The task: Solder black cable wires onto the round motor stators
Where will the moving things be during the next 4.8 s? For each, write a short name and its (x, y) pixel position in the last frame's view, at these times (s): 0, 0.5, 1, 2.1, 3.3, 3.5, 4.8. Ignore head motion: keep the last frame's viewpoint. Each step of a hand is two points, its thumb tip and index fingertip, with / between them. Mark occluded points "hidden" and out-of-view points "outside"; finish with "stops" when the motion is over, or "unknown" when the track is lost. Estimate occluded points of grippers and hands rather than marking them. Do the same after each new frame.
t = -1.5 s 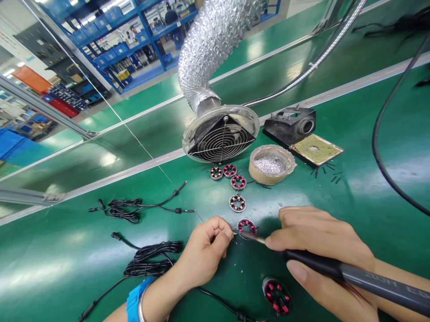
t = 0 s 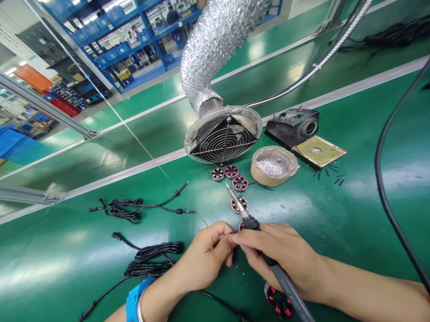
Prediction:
soldering iron: (270, 259) (270, 252) (294, 254) (325, 261) (332, 287) (333, 290) (339, 294)
right hand: (249, 241)/(233, 238) (248, 235)/(236, 235) (266, 236)/(244, 224) (285, 252)/(275, 257) (286, 266)/(270, 267) (292, 268)/(275, 268) (297, 270)/(277, 269)

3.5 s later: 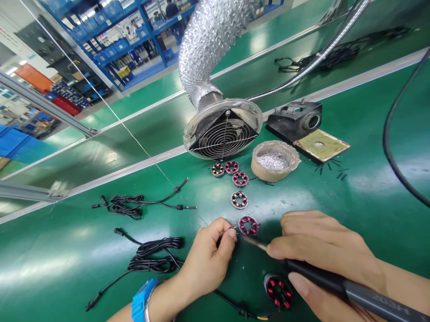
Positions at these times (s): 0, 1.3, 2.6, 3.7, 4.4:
soldering iron: (331, 282) (337, 286) (326, 279) hidden (276, 244)

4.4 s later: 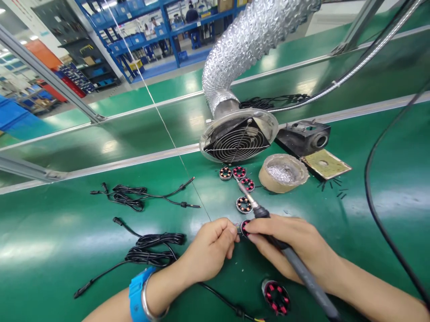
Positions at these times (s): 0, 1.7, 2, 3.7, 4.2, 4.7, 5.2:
soldering iron: (285, 249) hidden (292, 263) hidden hidden (267, 254) (354, 287)
bundled black cable: (155, 249) (152, 250) (152, 249) hidden hidden (178, 238) (155, 250)

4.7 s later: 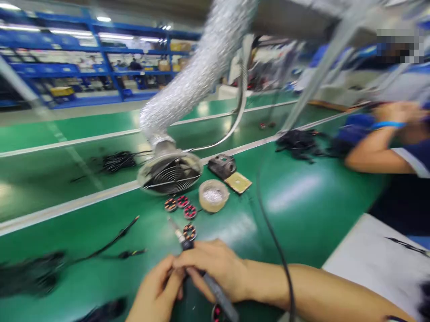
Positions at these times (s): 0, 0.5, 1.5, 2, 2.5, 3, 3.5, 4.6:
soldering iron: (205, 276) (241, 271) (238, 279) (241, 281) (244, 288) (244, 285) (242, 246) (212, 268)
bundled black cable: (104, 311) outside outside outside outside outside outside (110, 311)
right hand: (187, 269)/(173, 266) (220, 265)/(200, 248) (224, 277)/(207, 279) (226, 281)/(210, 280) (229, 284)/(210, 284) (230, 283)/(211, 279) (217, 229)/(210, 226) (194, 261)/(183, 262)

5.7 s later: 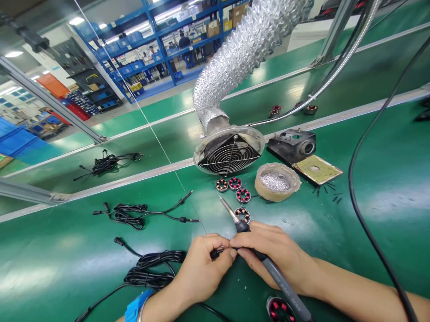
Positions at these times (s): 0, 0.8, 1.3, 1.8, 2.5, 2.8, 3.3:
soldering iron: (267, 262) (271, 264) (208, 209) (171, 178) (180, 139) (165, 142) (156, 182)
round red motor stator: hidden (245, 255) hidden hidden hidden hidden (124, 153)
bundled black cable: (155, 269) (170, 291) (160, 277) (81, 196) (122, 143) stops
bundled black cable: (106, 164) (106, 164) (106, 164) (106, 164) (96, 174) (92, 176) (78, 196)
left hand: (238, 249)/(240, 260) (187, 235)/(198, 224) (146, 295)/(151, 272) (78, 205)/(78, 194) (107, 165)/(104, 162) (96, 172)/(92, 170) outside
right hand: (244, 245)/(232, 245) (252, 249)/(238, 246) unknown

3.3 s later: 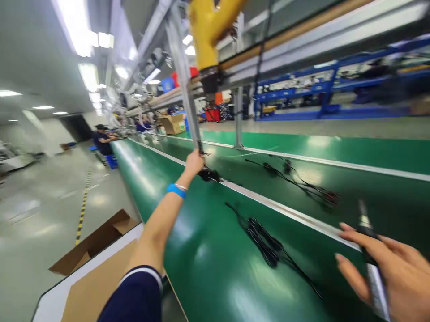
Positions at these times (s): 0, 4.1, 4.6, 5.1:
bundled black cable: (208, 174) (239, 254) stops
round red motor stator: hidden (394, 226) (369, 225) outside
left hand: (208, 160)/(205, 155) (423, 244)/(385, 226) (391, 243)/(359, 224) outside

